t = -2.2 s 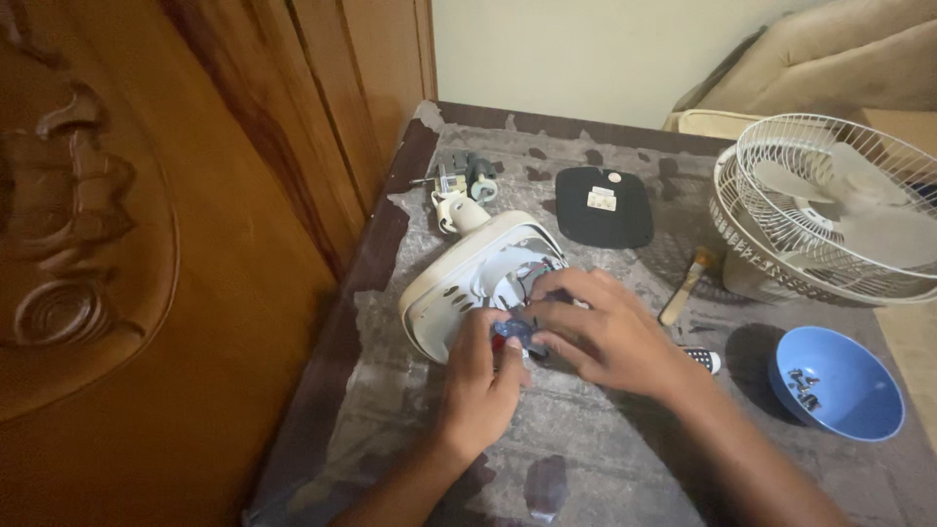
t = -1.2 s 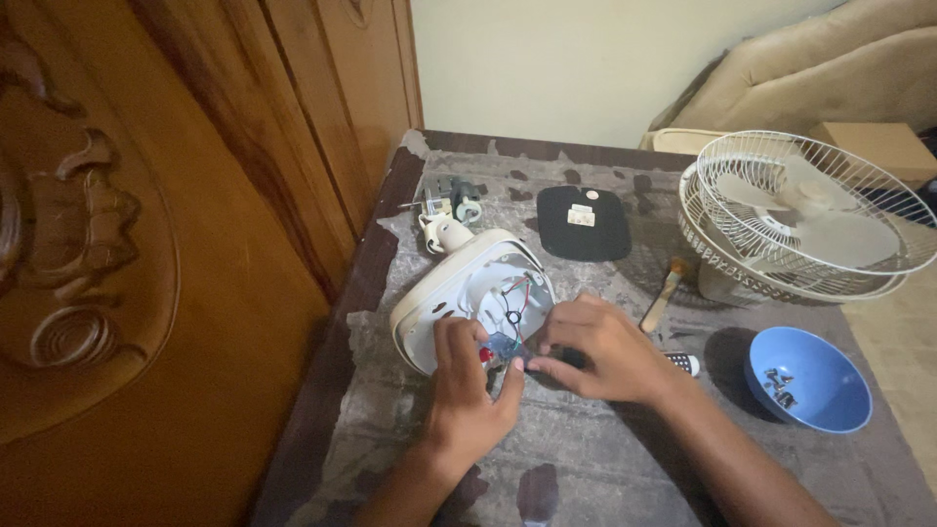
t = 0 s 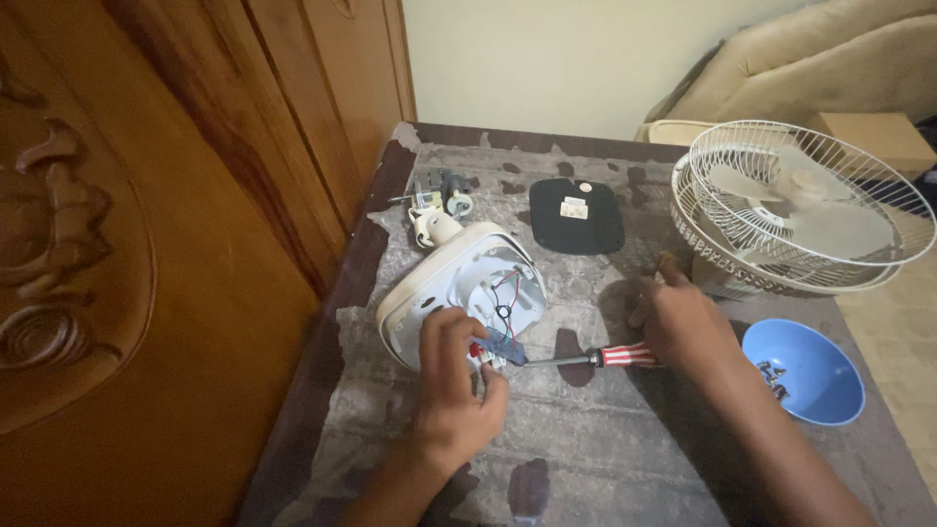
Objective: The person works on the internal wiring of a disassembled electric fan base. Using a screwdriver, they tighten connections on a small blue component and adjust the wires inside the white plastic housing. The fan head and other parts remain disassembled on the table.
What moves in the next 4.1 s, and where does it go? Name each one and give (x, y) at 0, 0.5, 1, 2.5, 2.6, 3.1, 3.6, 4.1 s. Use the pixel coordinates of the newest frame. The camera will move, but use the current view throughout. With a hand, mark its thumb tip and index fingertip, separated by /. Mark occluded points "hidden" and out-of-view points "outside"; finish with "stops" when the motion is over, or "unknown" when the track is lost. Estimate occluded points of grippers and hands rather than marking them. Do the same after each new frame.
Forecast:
blue switch block with red and white buttons: (498, 350) (502, 349) (512, 356) stops
small wooden-handled paintbrush: (641, 307) (620, 309) (614, 320) (595, 370) (596, 363) (575, 395) (596, 384) (588, 386)
left hand: (484, 369)/(480, 328) (489, 352)/(484, 327) (495, 343)/(494, 325) (497, 347)/(492, 338) stops
right hand: (659, 320)/(630, 295) (635, 318)/(633, 297) (636, 339)/(620, 326) (604, 363)/(584, 368) (607, 368)/(584, 363) (571, 414)/(563, 394) (596, 389)/(579, 377) (585, 391)/(572, 384)

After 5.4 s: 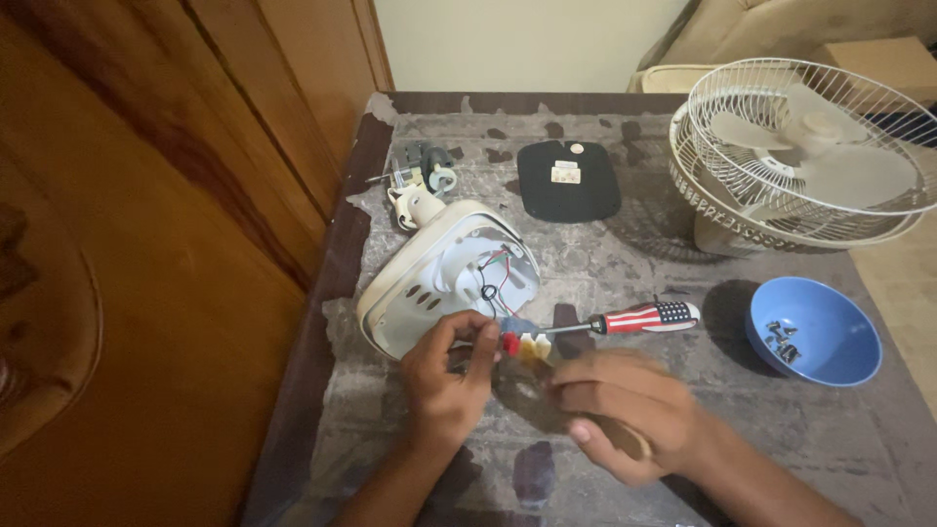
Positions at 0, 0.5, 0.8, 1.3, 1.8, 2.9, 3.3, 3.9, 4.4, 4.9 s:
blue switch block with red and white buttons: (521, 334) (519, 335) (514, 336) (511, 334) (506, 332) (506, 332) (502, 331) (495, 323) (499, 315) (498, 312)
small wooden-handled paintbrush: (586, 404) (601, 377) (598, 383) (613, 364) (603, 364) (581, 390) (555, 405) (553, 400) (569, 378) (568, 372)
left hand: (493, 329)/(486, 322) (492, 329)/(485, 323) (485, 330)/(478, 325) (477, 329)/(478, 318) (470, 326)/(473, 316) (472, 325)/(473, 315) (466, 326)/(465, 314) (458, 328)/(455, 314) (464, 328)/(460, 314) (465, 330)/(464, 315)
right hand: (568, 418)/(563, 398) (601, 385)/(588, 371) (583, 395)/(579, 379) (618, 363)/(597, 361) (597, 361)/(582, 364) (568, 403)/(563, 386) (542, 429)/(554, 414) (545, 447)/(549, 408) (554, 393)/(558, 373) (553, 385)/(557, 366)

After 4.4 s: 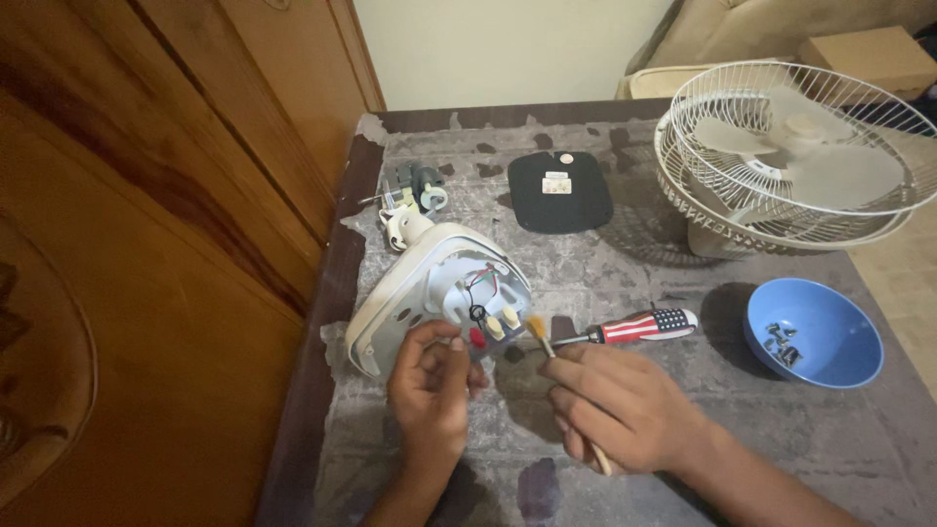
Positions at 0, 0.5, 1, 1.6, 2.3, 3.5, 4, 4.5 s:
blue switch block with red and white buttons: (498, 329) (497, 326) (497, 325) (501, 324) (508, 327) (515, 348) stops
small wooden-handled paintbrush: (570, 392) (568, 386) (560, 398) (566, 390) (565, 400) (579, 377) (619, 356) (624, 331)
left hand: (463, 345)/(459, 330) (464, 346)/(462, 332) (464, 343)/(465, 331) (467, 343)/(470, 330) (474, 343)/(474, 334) (489, 360)/(485, 346) (486, 356)/(482, 345) (484, 356)/(475, 343)
right hand: (556, 408)/(558, 388) (554, 399)/(557, 380) (550, 421)/(557, 403) (561, 401)/(555, 384) (547, 411)/(550, 389) (577, 390)/(564, 378) (611, 353)/(597, 349) (629, 331)/(611, 341)

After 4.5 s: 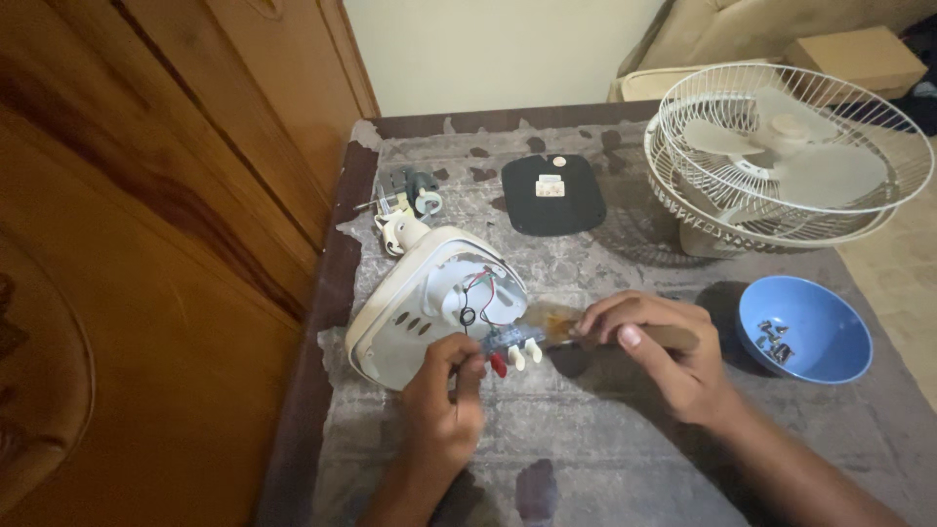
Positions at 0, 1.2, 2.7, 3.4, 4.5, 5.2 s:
blue switch block with red and white buttons: (511, 344) (513, 351) (491, 343) (478, 343) (475, 345) (472, 351)
small wooden-handled paintbrush: (618, 331) (569, 363) (569, 383) stops
left hand: (480, 358)/(472, 345) (503, 373)/(483, 368) (495, 346)/(475, 327) (478, 350)/(453, 320) (475, 351)/(455, 321) (477, 369)/(452, 339)
right hand: (623, 330)/(606, 341) (562, 444)/(536, 349) (517, 332)/(518, 314) (492, 340)/(481, 333) (493, 328)/(481, 313) (500, 334)/(490, 331)

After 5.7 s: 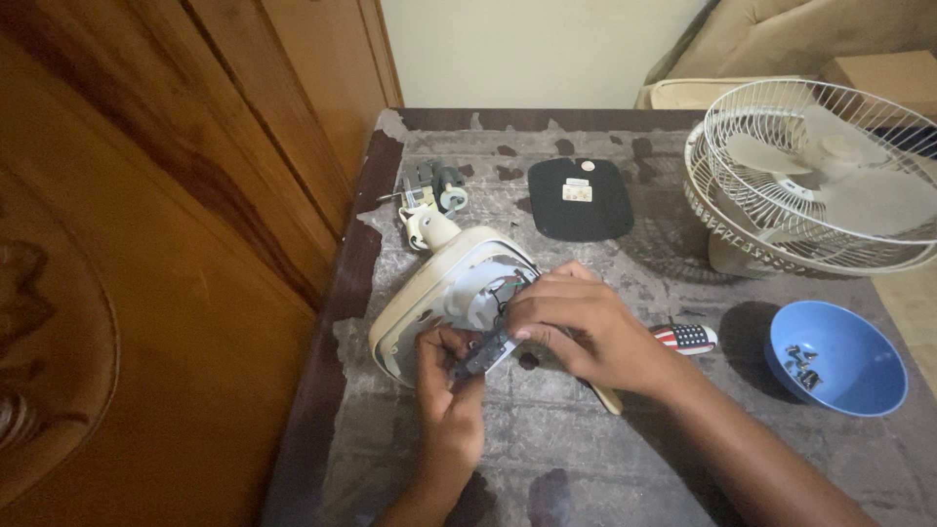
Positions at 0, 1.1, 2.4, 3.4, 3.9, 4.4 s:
left hand: (475, 377)/(466, 349) (473, 377)/(465, 338) (475, 381)/(470, 334) (472, 359)/(471, 332) (494, 345)/(486, 332) (476, 350)/(478, 344)
right hand: (519, 338)/(514, 334) (513, 342)/(510, 343) (511, 345)/(503, 340) (508, 344)/(502, 333) (500, 343)/(497, 332) (499, 351)/(493, 338)

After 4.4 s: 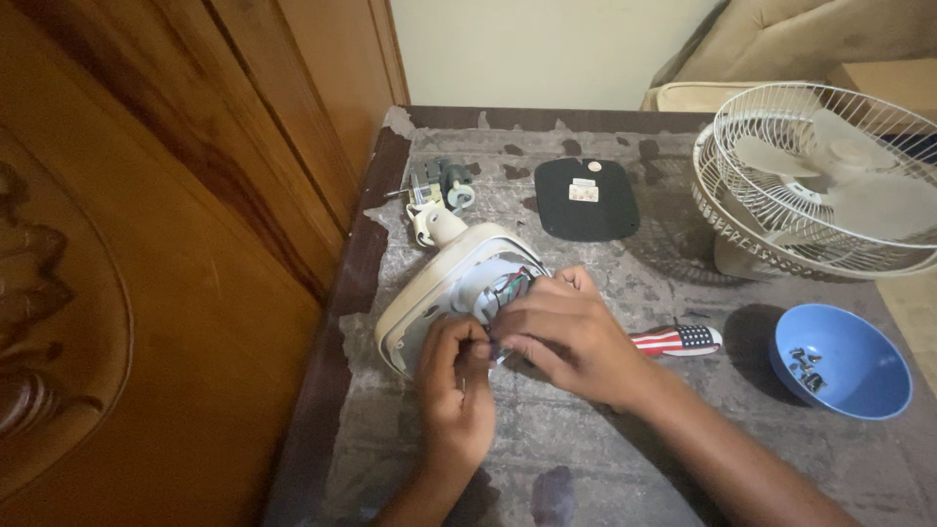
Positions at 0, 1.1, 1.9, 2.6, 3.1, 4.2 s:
left hand: (481, 347)/(483, 340) (496, 352)/(474, 312) (508, 351)/(484, 307) (507, 354)/(481, 308) (509, 354)/(481, 310) (511, 356)/(486, 320)
right hand: (504, 348)/(498, 335) (524, 353)/(508, 331) (523, 349)/(510, 330) (539, 358)/(510, 335) (518, 349)/(515, 329) (524, 357)/(511, 337)

